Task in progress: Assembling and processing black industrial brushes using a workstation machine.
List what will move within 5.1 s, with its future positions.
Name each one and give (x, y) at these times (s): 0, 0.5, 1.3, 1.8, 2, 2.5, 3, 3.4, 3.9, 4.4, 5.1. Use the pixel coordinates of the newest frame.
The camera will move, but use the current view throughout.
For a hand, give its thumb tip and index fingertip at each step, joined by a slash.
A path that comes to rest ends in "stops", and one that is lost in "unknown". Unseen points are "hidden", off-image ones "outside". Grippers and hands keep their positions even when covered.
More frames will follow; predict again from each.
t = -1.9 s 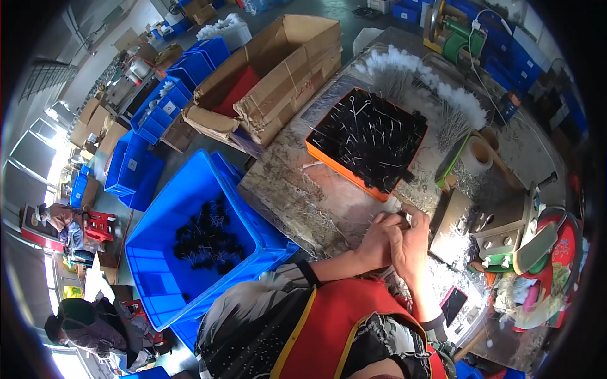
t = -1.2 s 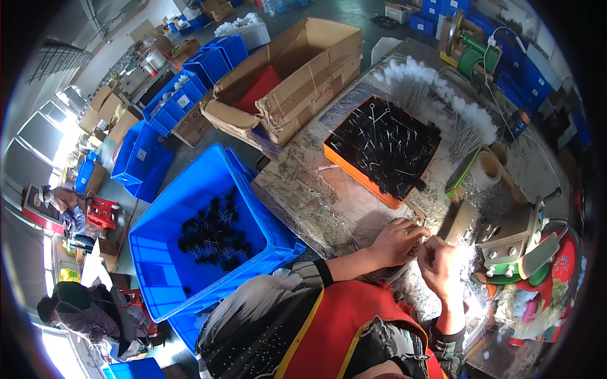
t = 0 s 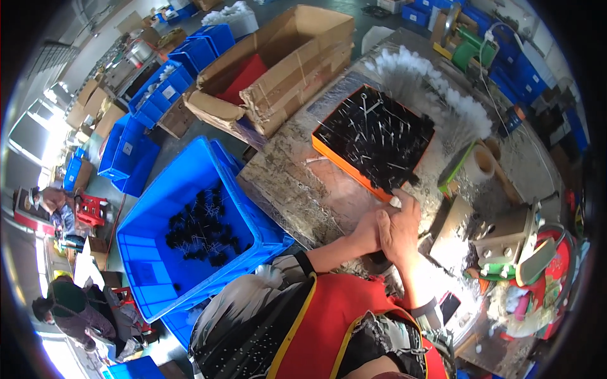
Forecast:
bundle of black wire brushes: (382, 248) (422, 212) (432, 217) (421, 230) (421, 235) (426, 228) (428, 224) (431, 223) (433, 237) (432, 234) (439, 233)
red handwheel with cloth-wrapped grip: (533, 289) (533, 289) (533, 289) (533, 289) (533, 289) (533, 302) (534, 303) (531, 304) (535, 301) (534, 299) (535, 304)
left hand: (400, 234)/(402, 221) (410, 205)/(408, 198) (437, 209)/(437, 201) (430, 210)/(432, 204) (429, 217)/(431, 213) (444, 214)/(444, 212) (446, 212)/(447, 210) (448, 211)/(449, 209) (445, 219)/(446, 214) (442, 214)/(442, 209) (447, 215)/(447, 210)
right hand: (379, 214)/(388, 211) (400, 230)/(430, 207) (410, 240)/(422, 237) (457, 286)/(462, 281) (486, 312)/(490, 315) (516, 304)/(512, 308) (523, 305)/(516, 312) (510, 301)/(508, 303) (526, 304)/(518, 317) (523, 301)/(515, 306) (533, 303)/(527, 313)

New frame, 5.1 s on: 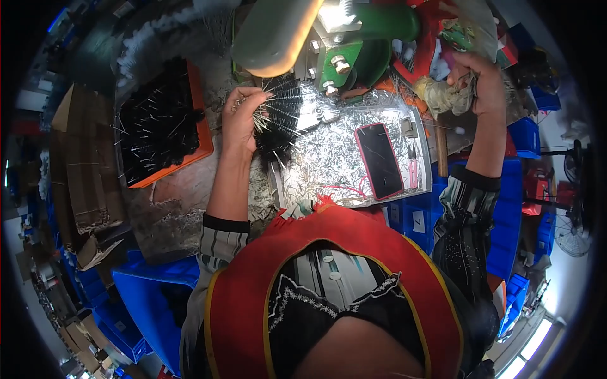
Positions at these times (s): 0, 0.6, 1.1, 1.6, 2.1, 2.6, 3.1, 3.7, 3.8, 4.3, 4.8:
bundle of black wire brushes: (277, 114) (276, 114) (276, 114) (278, 113) (277, 112) (283, 114) (287, 114) (282, 113) (282, 113) (284, 111) (290, 113)
left hand: (263, 95)/(259, 92) (262, 95)/(258, 92) (261, 93)/(255, 92) (261, 90)/(256, 91) (259, 87)/(254, 91) (272, 87)/(263, 91) (276, 85)/(268, 91) (263, 85)/(257, 88) (265, 84)/(258, 87) (269, 87)/(260, 89) (273, 82)/(261, 82)
right hand: (458, 50)/(463, 66) (453, 52)/(454, 68) (448, 59)/(449, 72) (435, 74)/(433, 75) (451, 50)/(452, 63) (439, 71)/(436, 71) (438, 76)/(436, 76) (457, 40)/(457, 53) (459, 38)/(461, 52) (441, 71)/(437, 74) (461, 40)/(462, 57)

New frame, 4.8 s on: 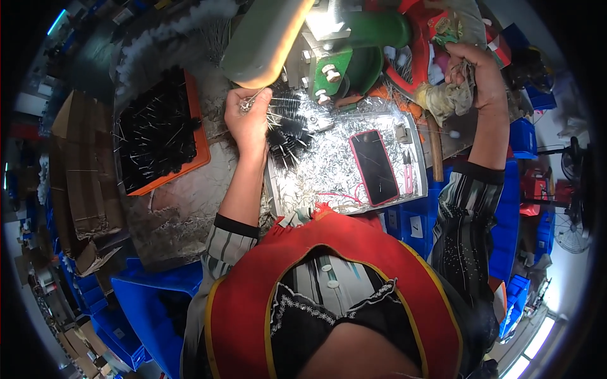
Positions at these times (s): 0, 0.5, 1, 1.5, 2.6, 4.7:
bundle of black wire brushes: (285, 121) (284, 124) (276, 114) (279, 110) (282, 116) (271, 115)
left hand: (267, 91)/(256, 91) (265, 92)/(256, 95) (254, 89)/(245, 95) (260, 84)/(251, 89) (273, 94)/(250, 91) (261, 99)/(241, 95)
right hand: (452, 43)/(454, 60) (446, 48)/(446, 61) (435, 73)/(431, 77) (426, 81)/(426, 83) (422, 80)/(421, 86) (445, 51)/(445, 59)

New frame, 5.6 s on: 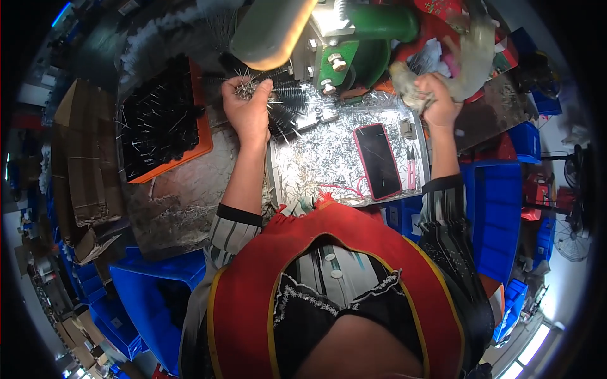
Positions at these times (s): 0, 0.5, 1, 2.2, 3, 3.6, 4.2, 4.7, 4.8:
bundle of black wire brushes: (279, 99) (280, 102) (276, 102) (281, 101) (250, 157) (252, 164) (159, 163) (192, 194) (205, 185)
red handwheel with cloth-wrapped grip: (446, 57) (444, 52) (438, 47) (444, 58) (438, 40) stops
left hand: (267, 82)/(248, 80) (269, 85)/(249, 80) (268, 82)/(247, 77) (276, 85)/(250, 77) (267, 136)/(256, 103) (254, 148)/(227, 107) (229, 153)/(215, 140) (193, 171)/(177, 166) (196, 168)/(178, 163)
right hand: (431, 74)/(429, 75) (436, 72)/(433, 76) (448, 59)/(447, 67) (429, 76)/(429, 76) (267, 138)/(267, 130) (266, 132)/(265, 126) (161, 167)/(142, 161) (195, 230)/(147, 191) (220, 205)/(199, 163)

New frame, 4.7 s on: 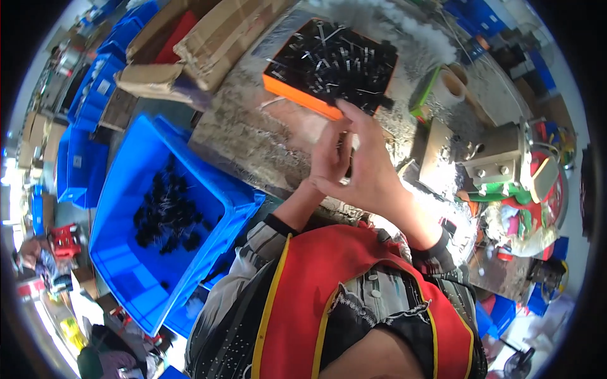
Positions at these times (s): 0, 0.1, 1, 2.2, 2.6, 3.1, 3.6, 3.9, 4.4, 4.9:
bundle of black wire brushes: hidden hidden hidden hidden hidden (357, 67) (349, 65) (344, 41) outside (388, 136)
left hand: (348, 134)/(343, 117) (350, 133)/(348, 116) (321, 37)/(305, 31) (348, 57)/(373, 56) (348, 62)/(363, 72) (349, 64)/(358, 74) (342, 62)/(352, 71) (351, 37)/(360, 33) outside (390, 108)/(384, 99)
right hand: (319, 181)/(334, 110) (344, 180)/(366, 137) (380, 119)/(383, 112) (351, 118)/(351, 116) (353, 118)/(353, 117) (351, 118)/(351, 118) (351, 119)/(350, 117) (351, 115)/(350, 114) (354, 103)/(353, 102) (405, 159)/(401, 151)

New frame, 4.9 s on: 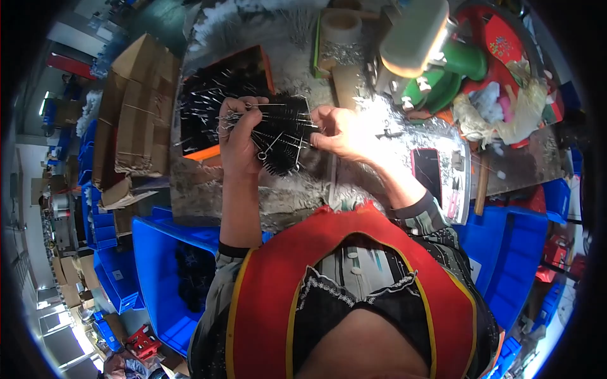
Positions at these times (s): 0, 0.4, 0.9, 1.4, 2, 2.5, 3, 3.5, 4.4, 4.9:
bundle of black wire brushes: (278, 131) (290, 155) (292, 160) (290, 157) (296, 156) (301, 149) (305, 154) (313, 151) (292, 138) (323, 126)
left hand: (256, 112)/(244, 111) (279, 136)/(267, 138) (284, 140)/(273, 142) (282, 143)/(273, 143) (302, 143)/(293, 132) (315, 129)/(308, 126) (321, 141)/(313, 137) (340, 152)/(334, 148) (311, 141)/(304, 132) (311, 118)/(304, 113)
right hand: (314, 134)/(312, 128) (331, 160)/(319, 148) (315, 173)/(301, 159) (329, 154)/(321, 144) (307, 164)/(302, 151) (311, 162)/(312, 154) (314, 160)/(316, 147) (331, 167)/(335, 147) (290, 143)/(301, 114) (318, 150)/(339, 112)

